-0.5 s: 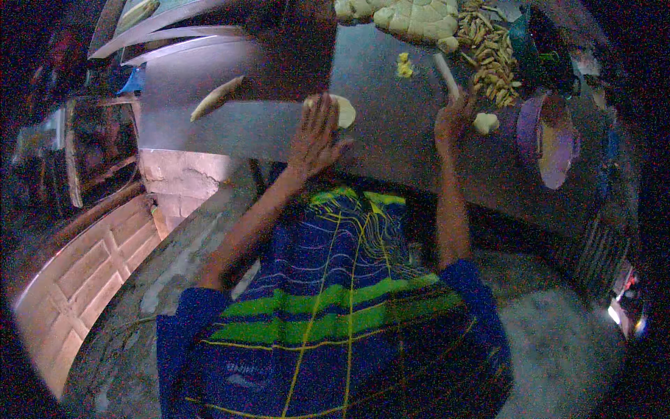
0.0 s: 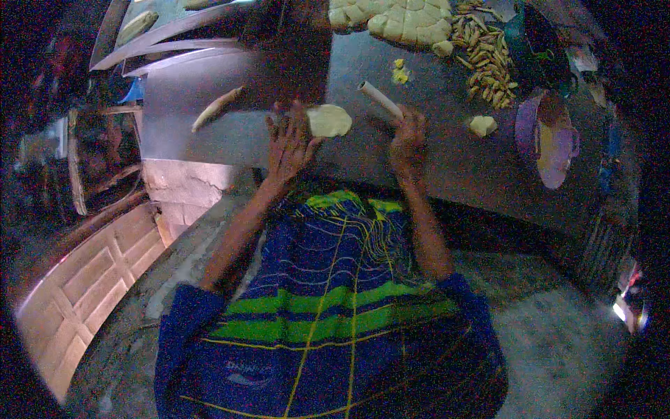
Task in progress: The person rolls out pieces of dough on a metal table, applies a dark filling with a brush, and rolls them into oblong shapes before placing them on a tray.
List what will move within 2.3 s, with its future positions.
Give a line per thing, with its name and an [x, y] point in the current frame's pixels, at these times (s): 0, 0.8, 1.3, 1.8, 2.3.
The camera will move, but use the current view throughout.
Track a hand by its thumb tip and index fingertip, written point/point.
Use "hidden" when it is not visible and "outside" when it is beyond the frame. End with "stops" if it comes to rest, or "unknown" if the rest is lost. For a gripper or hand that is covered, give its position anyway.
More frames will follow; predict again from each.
small pale rolling pin: [387, 105] [332, 132] [332, 152] [325, 119] [332, 96]
flattened piece of dough: [327, 120] [331, 119] [331, 128] [326, 136] [333, 129]
left hand: [326, 140]/[301, 103] [324, 114]/[306, 93] [319, 157]/[304, 127] [313, 102]/[298, 91] [316, 77]/[306, 73]
right hand: [401, 119]/[400, 106] [354, 133]/[343, 117] [363, 160]/[352, 144] [326, 100]/[339, 67] [334, 61]/[340, 28]

